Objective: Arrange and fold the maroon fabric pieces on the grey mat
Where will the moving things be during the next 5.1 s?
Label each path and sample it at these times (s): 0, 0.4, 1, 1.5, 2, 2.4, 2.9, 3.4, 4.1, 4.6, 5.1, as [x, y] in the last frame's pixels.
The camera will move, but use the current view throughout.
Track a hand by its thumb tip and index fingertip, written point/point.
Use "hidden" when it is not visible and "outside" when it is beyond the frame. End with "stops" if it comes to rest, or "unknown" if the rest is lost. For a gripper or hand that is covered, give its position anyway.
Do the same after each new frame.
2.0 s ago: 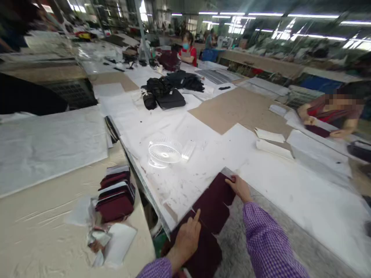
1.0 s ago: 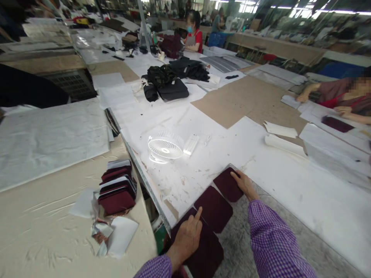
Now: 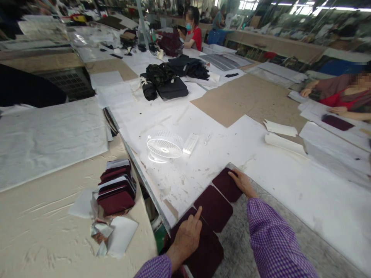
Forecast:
small maroon fabric piece: [228, 185] [230, 181] [298, 174] [243, 179] [228, 183] [227, 184] stops
right hand: [228, 172]/[229, 173] [232, 169]/[232, 171] [309, 154]/[308, 156] [248, 166]/[247, 169] [230, 170]/[229, 173] [228, 172]/[229, 175] stops

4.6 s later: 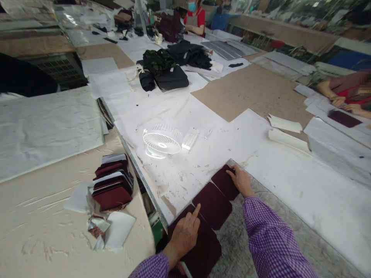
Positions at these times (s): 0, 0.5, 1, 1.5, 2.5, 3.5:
bunch of maroon fabric pieces: hidden hidden hidden [164, 246] [166, 244] [184, 275]
left hand: [193, 227]/[196, 227] [193, 227]/[196, 228] [193, 227]/[196, 226] [194, 227]/[197, 225] [192, 227]/[200, 212] [164, 268]/[174, 245]
right hand: [228, 171]/[231, 169] [229, 170]/[232, 170] [216, 176]/[218, 167] [207, 200]/[204, 194] [202, 204]/[205, 190] [229, 244]/[217, 223]

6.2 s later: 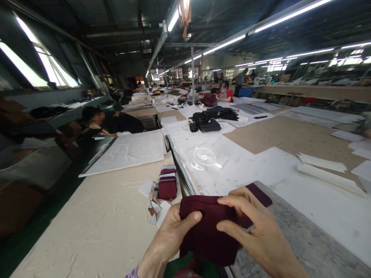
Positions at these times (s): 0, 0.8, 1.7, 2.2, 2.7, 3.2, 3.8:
bunch of maroon fabric pieces: [209, 228] [205, 220] [209, 224] [207, 216] [204, 213] [207, 209] [205, 215]
left hand: [202, 213]/[207, 204] [200, 209]/[204, 198] [204, 206]/[205, 202] [203, 203]/[202, 198] [200, 199]/[201, 195] [200, 198]/[203, 193] [181, 192]/[197, 193]
right hand: [220, 218]/[219, 205] [219, 212]/[224, 223] [214, 210]/[227, 220] [213, 204]/[226, 198] [211, 202]/[217, 199] [213, 206]/[212, 200] [208, 205]/[209, 205]

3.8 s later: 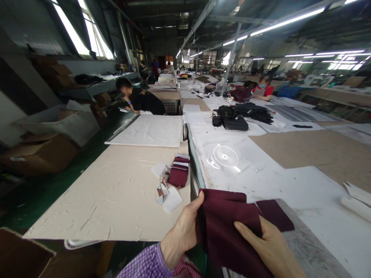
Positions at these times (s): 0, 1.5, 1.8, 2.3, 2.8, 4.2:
bunch of maroon fabric pieces: [229, 228] [229, 230] [226, 233] [221, 232] [219, 223] [218, 221]
left hand: [203, 192]/[221, 198] [217, 214]/[221, 206] [217, 219]/[223, 210] [214, 218]/[222, 211] [212, 207]/[216, 200] [213, 207]/[217, 198]
right hand: [237, 219]/[233, 216] [273, 246]/[280, 258] [247, 221]/[248, 214] [238, 229]/[246, 234] [237, 220]/[245, 238] [235, 214]/[236, 211]

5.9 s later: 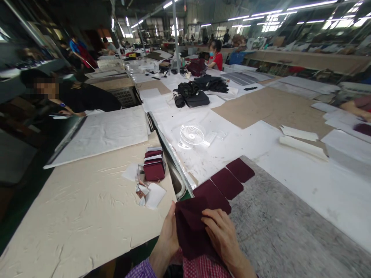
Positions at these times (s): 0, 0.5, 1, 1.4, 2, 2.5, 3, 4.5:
large maroon fabric piece: [211, 196] [209, 208] [207, 203] [209, 202] stops
bunch of maroon fabric pieces: [193, 225] [165, 220] [193, 242] [196, 244] stops
left hand: [182, 203]/[194, 204] [168, 199]/[174, 203] [205, 223]/[209, 210] [205, 225]/[209, 211] [202, 222]/[208, 210] [195, 226]/[207, 210] [197, 224]/[208, 210] [192, 225]/[205, 207]
right hand: [208, 222]/[201, 221] [221, 204]/[222, 207] [220, 197]/[221, 198] [220, 197]/[222, 195] [221, 198]/[224, 194] [221, 198]/[223, 194] [220, 197]/[218, 191] [217, 195]/[220, 191]

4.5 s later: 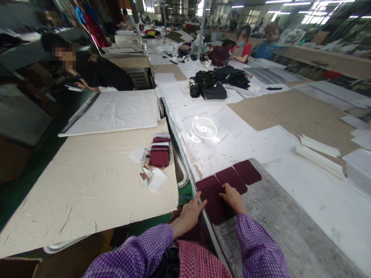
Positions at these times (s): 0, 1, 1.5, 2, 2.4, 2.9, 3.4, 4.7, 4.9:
bunch of maroon fabric pieces: [194, 233] [198, 204] [199, 211] [187, 204] [194, 207] [199, 208] [200, 207] [201, 198] [199, 203]
left hand: [191, 214]/[206, 201] [195, 194]/[197, 193] [193, 190]/[193, 190] [177, 184]/[175, 180] [183, 192]/[183, 190] [189, 196]/[194, 190] [189, 195]/[196, 189] [189, 189]/[191, 186] [190, 187]/[193, 191]
right hand: [220, 192]/[223, 188] [222, 199]/[215, 193] [225, 206]/[223, 206] unknown

